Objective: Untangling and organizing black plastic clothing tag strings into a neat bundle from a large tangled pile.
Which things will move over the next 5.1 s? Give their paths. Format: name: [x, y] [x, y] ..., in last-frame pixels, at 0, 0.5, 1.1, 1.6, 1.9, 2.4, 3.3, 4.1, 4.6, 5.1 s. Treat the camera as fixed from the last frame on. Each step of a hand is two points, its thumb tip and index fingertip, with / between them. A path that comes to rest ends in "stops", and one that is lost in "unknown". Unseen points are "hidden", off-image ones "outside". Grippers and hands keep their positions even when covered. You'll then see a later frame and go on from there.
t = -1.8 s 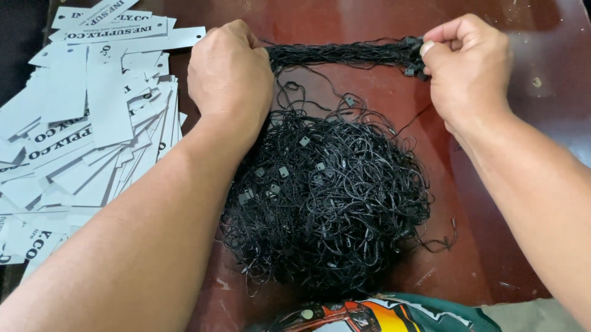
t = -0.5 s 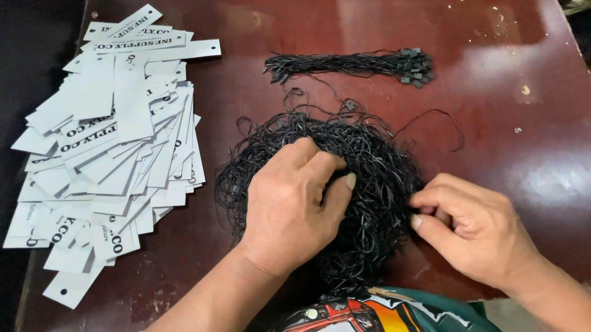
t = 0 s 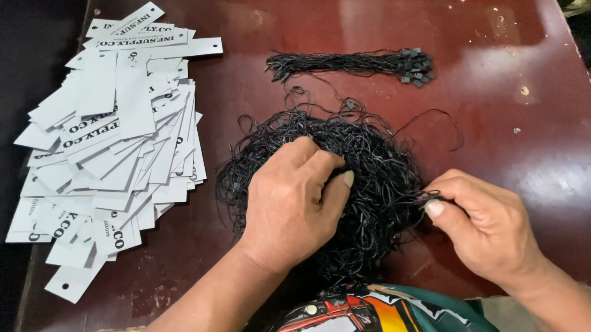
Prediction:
single black tag string: [416, 198] [427, 194] [425, 198] [423, 198] [427, 196] [444, 167] [418, 146] [458, 77] [348, 71] [347, 49]
left hand: [347, 171]/[339, 170] [347, 170]/[339, 170] [347, 170]/[339, 169] [348, 171]/[340, 169] [347, 171]/[339, 169] [456, 188]/[433, 141] [354, 155]/[330, 77] [379, 138]/[385, 155] [269, 72]/[273, 89] [268, 48]/[272, 64]
right hand: [428, 203]/[429, 205] [441, 200]/[464, 219] [436, 205]/[464, 222] [433, 206]/[459, 220] [439, 205]/[472, 222] [448, 172]/[483, 192] [444, 116]/[447, 108] unknown

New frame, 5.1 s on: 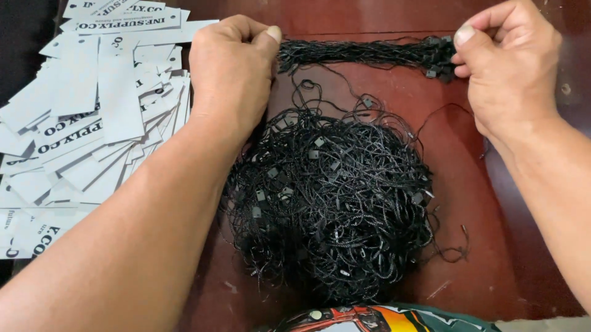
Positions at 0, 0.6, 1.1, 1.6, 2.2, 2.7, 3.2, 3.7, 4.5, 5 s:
single black tag string: hidden hidden hidden hidden hidden [421, 187] [457, 186] [538, 184] [368, 80] [370, 40]
left hand: [275, 31]/[280, 51] [272, 36]/[278, 45] [264, 41]/[279, 46] [255, 43]/[269, 37] [360, 173]/[348, 162] [352, 166]/[345, 156] [349, 168]/[344, 158] [539, 220]/[513, 252] [280, 71]/[271, 102] [276, 42]/[285, 46]
right hand: [462, 31]/[470, 28] [456, 41]/[456, 40] [450, 44]/[447, 38] [491, 28]/[497, 23] [409, 202]/[404, 184] [437, 204]/[435, 190] [500, 172]/[483, 171] [567, 133]/[532, 107] [460, 73]/[474, 70] [463, 40]/[464, 35]

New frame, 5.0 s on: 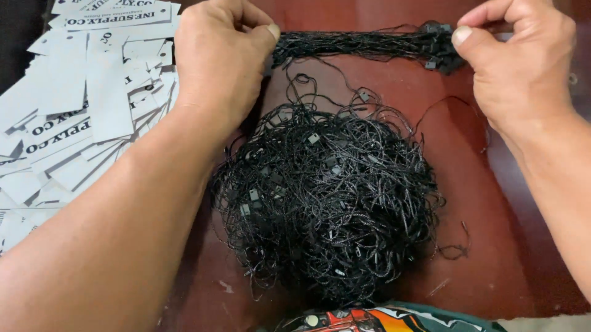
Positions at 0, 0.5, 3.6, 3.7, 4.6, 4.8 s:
left hand: [267, 35]/[276, 40] [266, 38]/[276, 42] [329, 46]/[304, 25] [337, 63]/[310, 32] [336, 61]/[310, 43] [317, 48]/[310, 38]
right hand: [463, 30]/[465, 25] [447, 34]/[447, 29] [443, 35]/[448, 41] unknown

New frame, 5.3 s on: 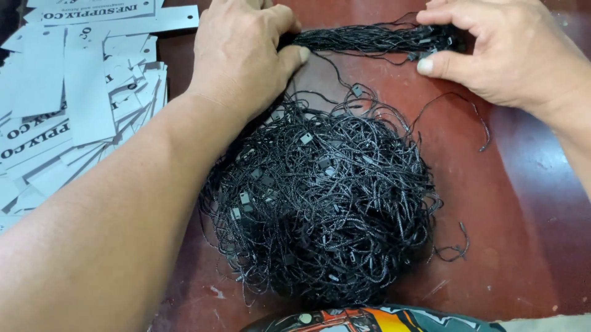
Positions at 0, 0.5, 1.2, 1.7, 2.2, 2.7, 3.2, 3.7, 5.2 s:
bundle of aligned black tag strings: [364, 39] [363, 40] [361, 39] [351, 38] stops
left hand: [311, 51]/[293, 31] [315, 59]/[289, 30] [309, 36]/[303, 16] [300, 78]/[298, 49] [348, 167]/[342, 136] [339, 174]/[323, 163] [347, 190]/[334, 124] [339, 176]/[298, 179] [330, 135]/[311, 149]
right hand: [426, 62]/[423, 15] [426, 58]/[427, 15] [439, 56]/[430, 11] [406, 110]/[393, 81] [396, 168]/[377, 148] [400, 140]/[386, 106] [399, 173]/[368, 149] [371, 158]/[348, 107] [351, 132]/[337, 111]

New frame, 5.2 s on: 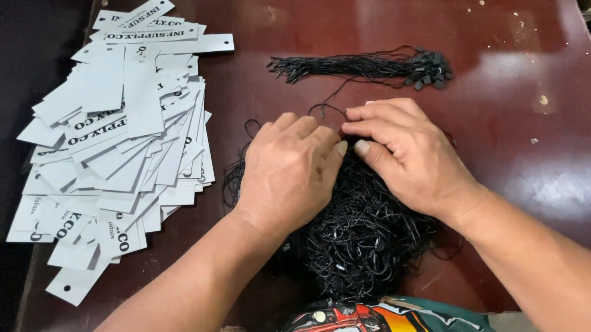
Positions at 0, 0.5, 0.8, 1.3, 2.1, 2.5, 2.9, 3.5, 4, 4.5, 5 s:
bundle of aligned black tag strings: [358, 66] [358, 66] [358, 66] [351, 59] [368, 66] [369, 64] [370, 62] [377, 60] stops
left hand: [342, 140]/[325, 152] [346, 144]/[323, 162] [347, 147]/[325, 165] [357, 156]/[333, 171] [335, 78]/[312, 30] [329, 63]/[318, 55] [327, 44]/[316, 47] [344, 50]/[319, 46] [338, 66]/[328, 52] [338, 67]/[328, 53] [340, 64]/[334, 49]
right hand: [359, 139]/[347, 123] [370, 105]/[355, 94] [350, 94]/[333, 83] [341, 84]/[317, 66] [421, 95]/[434, 37] [421, 74]/[418, 47] [424, 72]/[418, 39] [428, 73]/[424, 40] [410, 84]/[399, 79] [412, 84]/[413, 81] [417, 83]/[419, 44]

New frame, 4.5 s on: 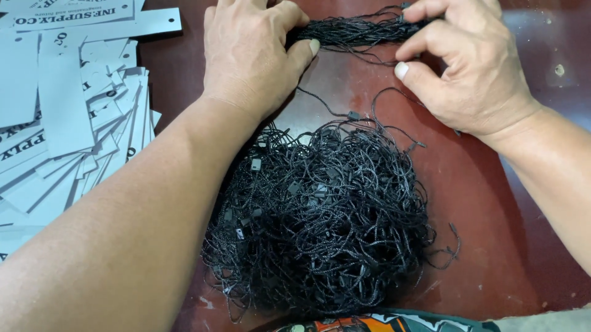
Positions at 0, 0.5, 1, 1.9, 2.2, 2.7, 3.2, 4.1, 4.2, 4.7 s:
left hand: [315, 43]/[301, 25] [317, 39]/[308, 20] [316, 42]/[305, 20] [325, 37]/[326, 14] [320, 38]/[307, 19] [314, 35]/[302, 31] [311, 35]/[294, 36] [319, 36]/[287, 38] [312, 40]/[289, 38] [308, 38]/[288, 39]
right hand: [405, 60]/[406, 57] [411, 58]/[413, 7] [406, 62]/[410, 61] [402, 55]/[399, 2] [408, 45]/[409, 1] [412, 40]/[405, 13] [412, 36]/[409, 16] outside outside [399, 28]/[383, 8]

